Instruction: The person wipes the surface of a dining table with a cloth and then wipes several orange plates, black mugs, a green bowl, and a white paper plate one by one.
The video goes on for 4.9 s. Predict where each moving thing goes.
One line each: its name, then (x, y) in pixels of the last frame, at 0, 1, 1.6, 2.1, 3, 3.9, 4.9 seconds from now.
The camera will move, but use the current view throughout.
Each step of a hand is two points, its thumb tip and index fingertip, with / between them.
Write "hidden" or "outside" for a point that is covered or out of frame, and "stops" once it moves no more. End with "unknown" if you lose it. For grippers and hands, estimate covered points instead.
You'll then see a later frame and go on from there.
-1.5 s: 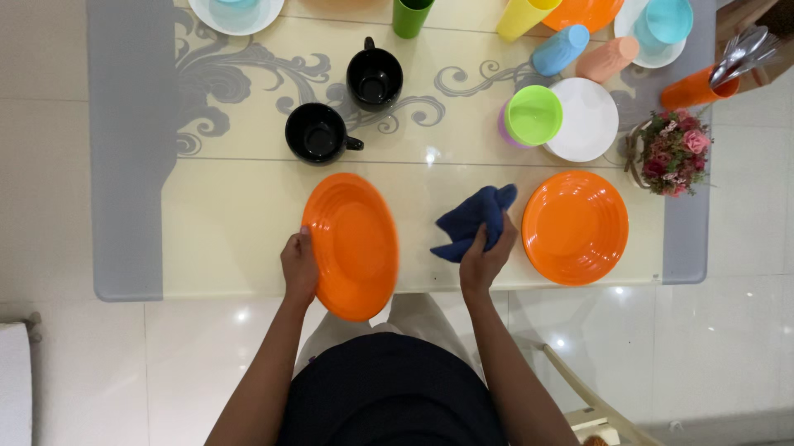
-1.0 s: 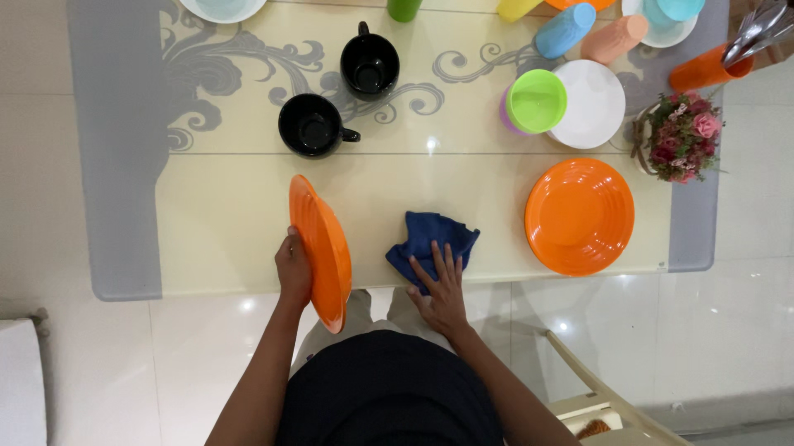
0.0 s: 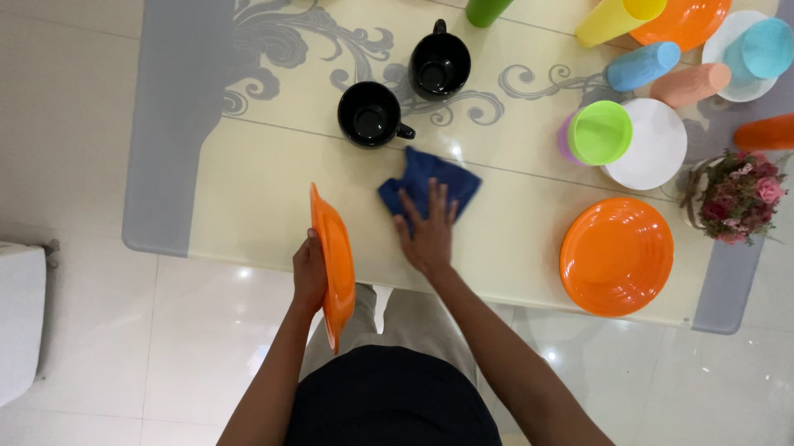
orange plastic plate: (334, 266) (320, 278) (307, 283) (287, 262) (288, 258) (252, 269) (331, 255)
dark blue cloth: (429, 187) (509, 264) (367, 246) (498, 208) (424, 177) (354, 172) (517, 267)
left hand: (312, 229)/(336, 245) (345, 261)/(346, 252) (331, 265)/(334, 258) (305, 244)/(310, 239) (303, 234)/(309, 230) (266, 250)/(276, 246) (352, 247)/(359, 247)
right hand: (396, 217)/(402, 188) (476, 282)/(491, 260) (342, 285)/(340, 263) (461, 216)/(477, 197) (403, 205)/(407, 190) (318, 187)/(329, 164) (480, 281)/(496, 263)

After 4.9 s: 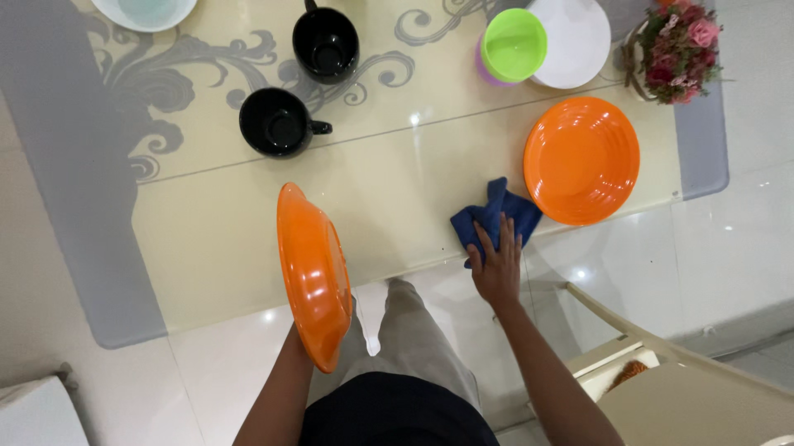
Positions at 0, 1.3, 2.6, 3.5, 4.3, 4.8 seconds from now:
orange plastic plate: (313, 276) (253, 326) (264, 305) (306, 279) (366, 247) (366, 238)
dark blue cloth: (496, 219) (280, 258) (392, 163) (403, 243) (434, 310) (409, 313)
left hand: (330, 261)/(338, 258) (255, 286)/(270, 282) (265, 275)/(283, 272) (271, 245)/(305, 255) (292, 245)/(305, 267) (299, 231)/(307, 250)
right hand: (466, 246)/(474, 223) (280, 308)/(266, 294) (357, 179)/(366, 155) (396, 285)/(390, 267) (441, 268)/(447, 296) (407, 281)/(410, 297)

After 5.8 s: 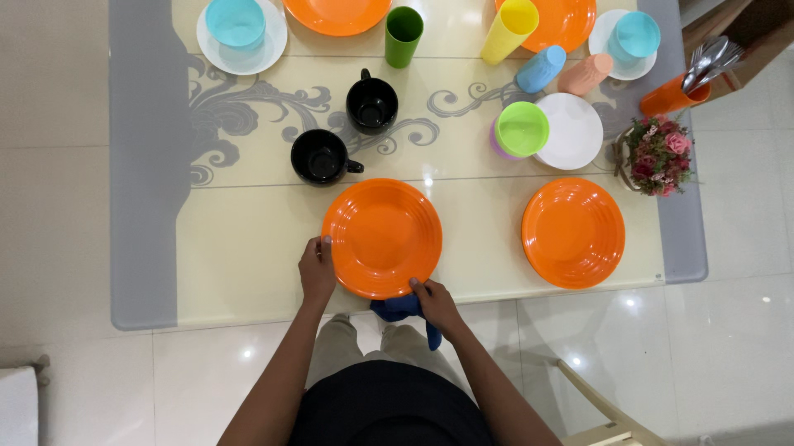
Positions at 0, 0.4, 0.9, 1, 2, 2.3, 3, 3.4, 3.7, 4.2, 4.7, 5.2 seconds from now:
dark blue cloth: (406, 311) (405, 311) (405, 310) (404, 311) (410, 324) (390, 311) (365, 250) (372, 250) (444, 198) (449, 190) (451, 197) (433, 202)
black mug: (320, 157) (320, 157) (320, 157) (320, 157) (320, 157) (320, 157) (327, 157) (323, 160) (322, 163) (407, 206) (409, 224) (405, 242)
left hand: (328, 237)/(329, 242) (327, 237)/(329, 242) (327, 238)/(330, 243) (327, 238)/(330, 243) (329, 240)/(318, 241) (326, 216)/(293, 205) (345, 186)/(287, 132) (338, 183)/(291, 137) (347, 196)/(287, 134) (423, 258)/(379, 160) (409, 250)/(396, 182) (391, 216)/(400, 187)
right hand: (412, 278)/(411, 295) (413, 277)/(412, 295) (412, 278)/(414, 296) (412, 277)/(415, 298) (406, 291)/(415, 313) (399, 271)/(393, 297) (406, 214)/(372, 220) (410, 216)/(375, 220) (480, 185)/(446, 170) (478, 194)/(464, 167) (443, 218)/(460, 176) (425, 216)/(435, 190)

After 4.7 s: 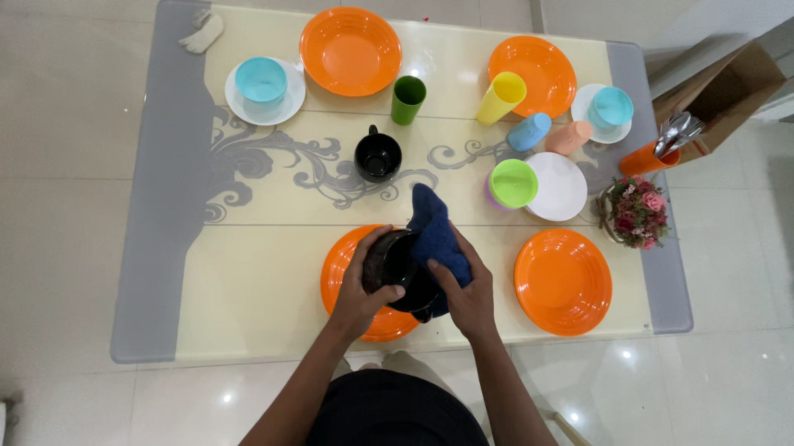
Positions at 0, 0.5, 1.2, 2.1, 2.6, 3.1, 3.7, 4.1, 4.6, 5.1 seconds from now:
dark blue cloth: (439, 245) (423, 249) (386, 258) (406, 293) (401, 336) (453, 242) (399, 262) (410, 336) (409, 296) (392, 298)
black mug: (399, 269) (395, 287) (390, 309) (371, 264) (359, 261) (360, 267) (366, 274) (379, 286) (355, 267) (358, 272)
left hand: (399, 294)/(388, 229) (383, 261)/(392, 234) (362, 240)/(399, 278) (366, 259)/(363, 231) (361, 279)/(341, 223) (330, 265)/(345, 227) (366, 274)/(362, 235) (381, 288)/(384, 249) (335, 262)/(362, 223) (337, 265)/(367, 227)
right hand: (432, 264)/(447, 226) (415, 262)/(424, 238) (397, 282)/(386, 248) (398, 266)/(405, 282) (373, 286)/(383, 316) (499, 251)/(469, 225) (387, 299)/(388, 282) (383, 300)/(375, 296) (439, 271)/(413, 263) (397, 289)/(391, 263)

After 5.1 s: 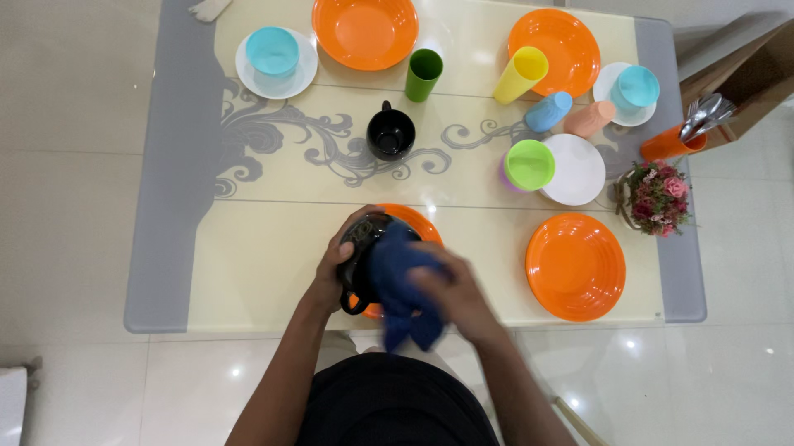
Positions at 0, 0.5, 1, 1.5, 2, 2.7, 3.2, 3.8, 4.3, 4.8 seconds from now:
dark blue cloth: (404, 282) (376, 302) (418, 308) (382, 241) (395, 315) (406, 270) (394, 287) (393, 261) (408, 321) (423, 308)
black mug: (371, 255) (376, 260) (386, 264) (367, 272) (378, 261) (375, 252) (387, 251) (378, 256) (389, 273) (389, 270)
left hand: (350, 248)/(380, 210) (354, 246)/(380, 221) (357, 231)/(387, 234) (347, 228)/(381, 225) (385, 254)/(379, 228) (378, 262)/(374, 215) (373, 239)/(382, 213) (362, 230)/(378, 227) (389, 263)/(391, 242) (387, 275)/(384, 235)
right hand: (410, 274)/(404, 248) (373, 292)/(367, 276) (434, 320)/(418, 297) (394, 282)/(400, 242) (391, 257)/(375, 280) (451, 222)/(391, 228) (386, 258)/(375, 258) (372, 300)/(387, 273) (409, 260)/(392, 295) (460, 235)/(389, 254)

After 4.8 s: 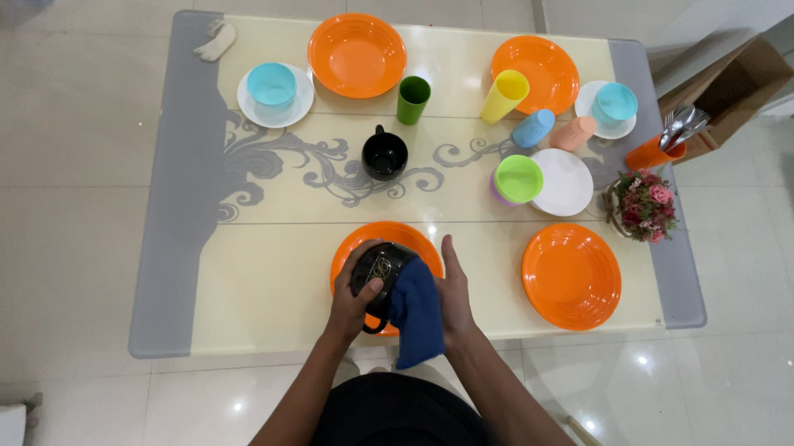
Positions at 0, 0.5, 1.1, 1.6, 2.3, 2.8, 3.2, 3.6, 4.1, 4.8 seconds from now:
dark blue cloth: (417, 312) (399, 314) (396, 322) (411, 337) (428, 328) (417, 315) (411, 301) (417, 333) (473, 265) (490, 252)
black mug: (383, 278) (376, 288) (384, 306) (393, 295) (402, 288) (397, 283) (407, 283) (400, 313) (470, 249) (478, 235)
left hand: (381, 282)/(378, 245) (377, 294)/(369, 254) (378, 268)/(393, 276) (391, 274)/(393, 264) (412, 304)/(395, 254) (396, 297)/(381, 250) (393, 256)/(404, 254) (400, 275)/(410, 296) (397, 256)/(406, 258) (375, 260)/(389, 258)
right hand: (449, 240)/(382, 262) (430, 257)/(380, 261) (370, 357)/(378, 314) (381, 339)/(385, 307) (464, 258)/(405, 264) (432, 264)/(403, 272) (385, 322)/(401, 301) (397, 359)/(400, 336) (454, 284)/(459, 270) (466, 259)/(470, 251)

